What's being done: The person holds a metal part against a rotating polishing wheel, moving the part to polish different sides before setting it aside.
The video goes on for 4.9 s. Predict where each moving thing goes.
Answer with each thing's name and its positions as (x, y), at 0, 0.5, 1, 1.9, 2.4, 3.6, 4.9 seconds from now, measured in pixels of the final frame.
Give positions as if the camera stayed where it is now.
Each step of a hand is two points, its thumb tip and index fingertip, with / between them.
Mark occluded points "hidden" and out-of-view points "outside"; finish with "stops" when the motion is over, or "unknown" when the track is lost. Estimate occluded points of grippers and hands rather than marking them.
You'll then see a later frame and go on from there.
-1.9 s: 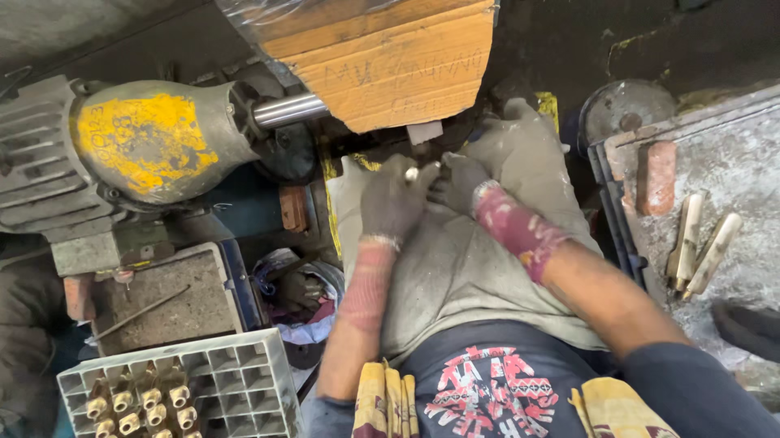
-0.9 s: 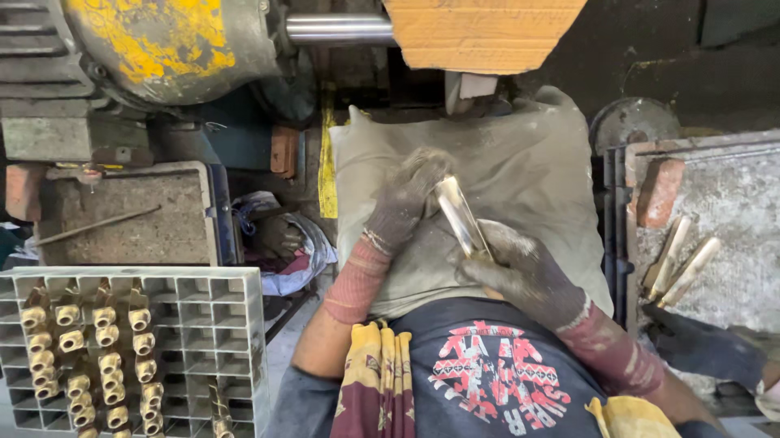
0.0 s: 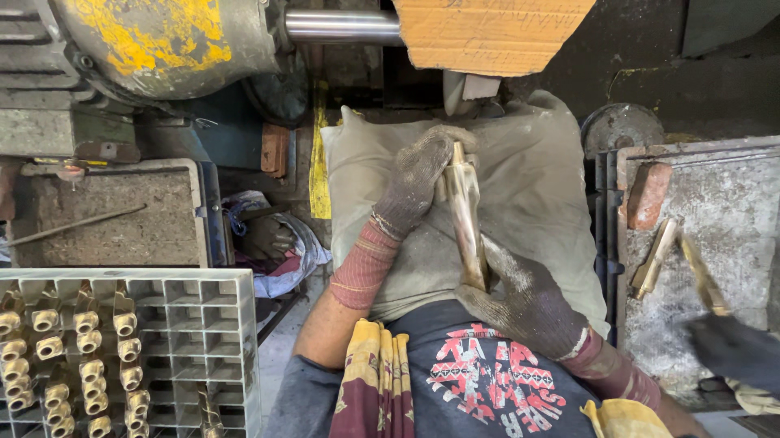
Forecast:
long brass handle: (467, 219) (472, 214) (470, 214) (493, 148) (490, 143) (480, 196) (535, 196)
left hand: (446, 141)/(468, 146) (445, 136)/(472, 139) (434, 137)/(472, 131) (431, 100)/(475, 130) (433, 115)/(474, 131) (403, 147)/(438, 144) (463, 136)/(489, 139)
right hand: (458, 298)/(468, 235) (461, 286)/(482, 222) (466, 279)/(483, 219) (518, 165)/(517, 148) (510, 148)/(509, 134) (510, 231)/(517, 196) (562, 240)/(578, 204)

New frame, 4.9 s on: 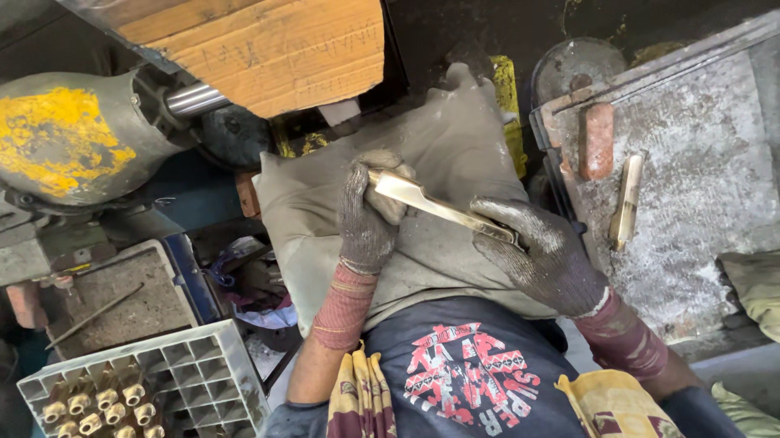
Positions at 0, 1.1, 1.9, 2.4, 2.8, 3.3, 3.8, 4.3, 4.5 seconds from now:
long brass handle: (441, 208) (436, 232) (408, 241) (401, 246) (405, 191) (407, 146) (408, 148) (416, 149) (417, 151)
left hand: (357, 170)/(388, 162) (403, 154)/(432, 155) (364, 169)/(386, 169) (348, 175)/(376, 174) (360, 126)/(389, 133) (363, 115)/(420, 111) (373, 115)/(411, 110) (385, 118)/(410, 107) (391, 119)/(412, 107)
right hand: (479, 244)/(482, 206) (455, 310)/(445, 292) (438, 302)/(418, 265) (433, 306)/(408, 277) (403, 254)/(403, 192) (387, 176)/(396, 170) (386, 178)/(399, 167) (404, 178)/(418, 160) (404, 179)/(412, 168)

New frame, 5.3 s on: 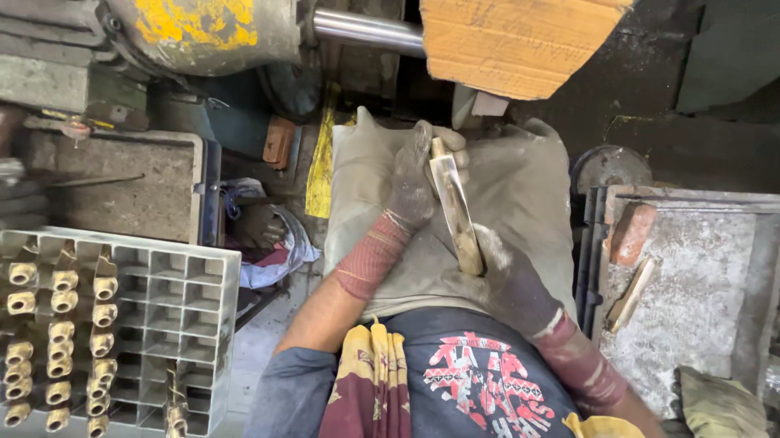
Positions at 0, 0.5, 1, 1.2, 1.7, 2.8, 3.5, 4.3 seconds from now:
long brass handle: (455, 207) (477, 227) (483, 231) (484, 230) (485, 234) (494, 227) (510, 223) (467, 191)
left hand: (417, 127)/(453, 142) (457, 138)/(481, 157) (471, 141)/(490, 161) (476, 139)/(494, 159) (484, 143)/(497, 164) (478, 144)/(488, 147) (448, 259)/(451, 231) (426, 115)/(470, 143)
right hand: (448, 278)/(461, 234) (459, 305)/(483, 252) (462, 312)/(487, 253) (461, 315)/(485, 253) (462, 319)/(475, 268) (488, 310)/(503, 249) (502, 265)/(498, 242) (463, 226)/(450, 211)

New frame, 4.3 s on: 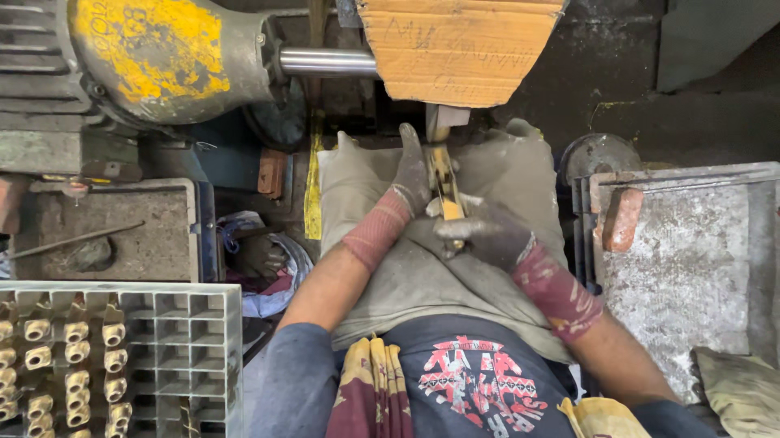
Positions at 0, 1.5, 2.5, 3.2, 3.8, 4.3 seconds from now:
long brass handle: (447, 192) (444, 186) (429, 191) (446, 248) (446, 220) (446, 176)
left hand: (401, 125)/(448, 146) (403, 149)/(430, 137) (373, 141)/(421, 135) (402, 155)/(469, 142) (399, 142)/(457, 157) (401, 132)/(456, 144)
right hand: (442, 227)/(430, 214) (429, 198)/(426, 196) (436, 244)/(428, 231) (437, 332)/(436, 291) (439, 274)/(427, 254) (438, 188)/(428, 179)

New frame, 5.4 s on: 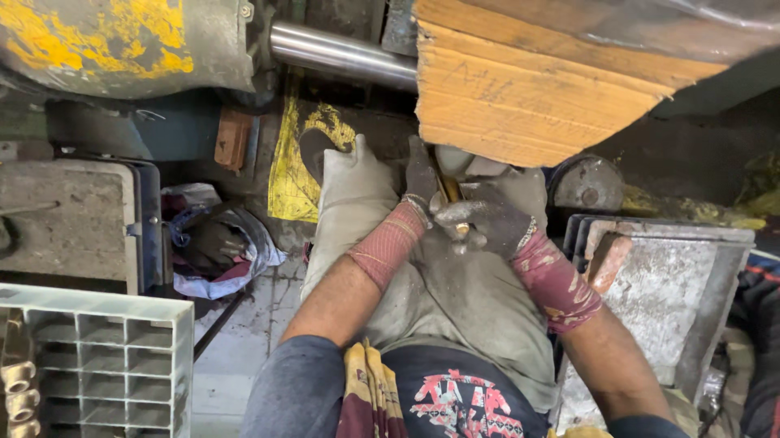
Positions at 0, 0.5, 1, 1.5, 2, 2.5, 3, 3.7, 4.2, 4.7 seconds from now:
long brass handle: (451, 195) (449, 220) outside outside (769, 413) (706, 330) (718, 348) stops
reddish polishing compound bar: (608, 263) (608, 263) (608, 263) (608, 263) (608, 263) (608, 263) (608, 263) (587, 263) (470, 245) (469, 228)
left hand: (415, 136)/(444, 133) (393, 125)/(423, 124) (447, 231)/(510, 206) (509, 237)/(555, 226) (476, 211)/(500, 210) (418, 208)/(435, 202) (396, 210)/(410, 202) (452, 195)/(458, 184) (443, 215)/(455, 215) (447, 198)/(454, 191)
right hand: (453, 244)/(441, 216) (444, 233)/(434, 220) (441, 392)/(446, 344) (477, 410)/(475, 352) (577, 358)/(561, 322) (627, 325)/(628, 312) (614, 286)/(627, 288) (596, 263)/(601, 241) (487, 248)/(469, 216) (476, 238)/(473, 213)

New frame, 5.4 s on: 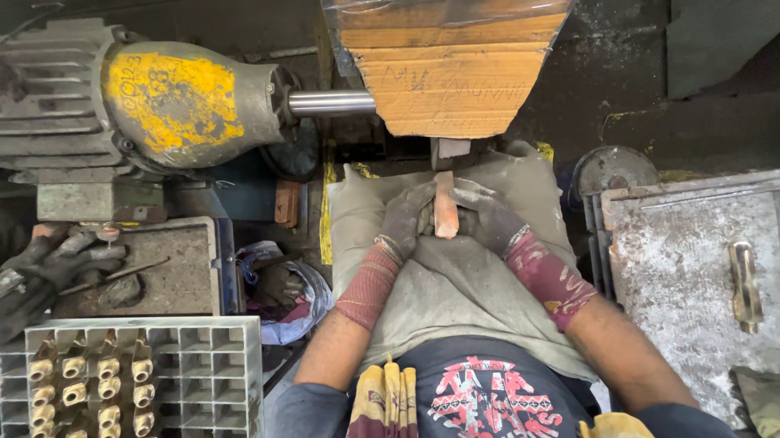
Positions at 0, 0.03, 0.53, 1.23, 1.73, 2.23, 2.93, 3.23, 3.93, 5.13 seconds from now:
reddish polishing compound bar: (445, 204) (444, 205) (467, 210) (637, 212) hidden hidden hidden hidden hidden hidden
long brass handle: outside outside outside outside outside outside (218, 435) (223, 421) (157, 411) (496, 219)
left hand: (426, 191)/(435, 186) (425, 191)/(433, 185) (426, 195)/(435, 185) (404, 178)/(425, 179) (442, 199)/(447, 181) (354, 234)/(352, 219) (230, 410)/(202, 402) (243, 415)/(223, 402) (197, 387)/(192, 380) (403, 226)/(376, 192)
right hand: (463, 200)/(450, 187) (457, 209)/(448, 190) (482, 213)/(476, 166) (626, 222)/(680, 203) (533, 200)/(549, 179) (463, 201)/(467, 180) (443, 198)/(443, 182) (448, 206)/(445, 190) (457, 204)/(454, 184) (518, 262)/(511, 239)

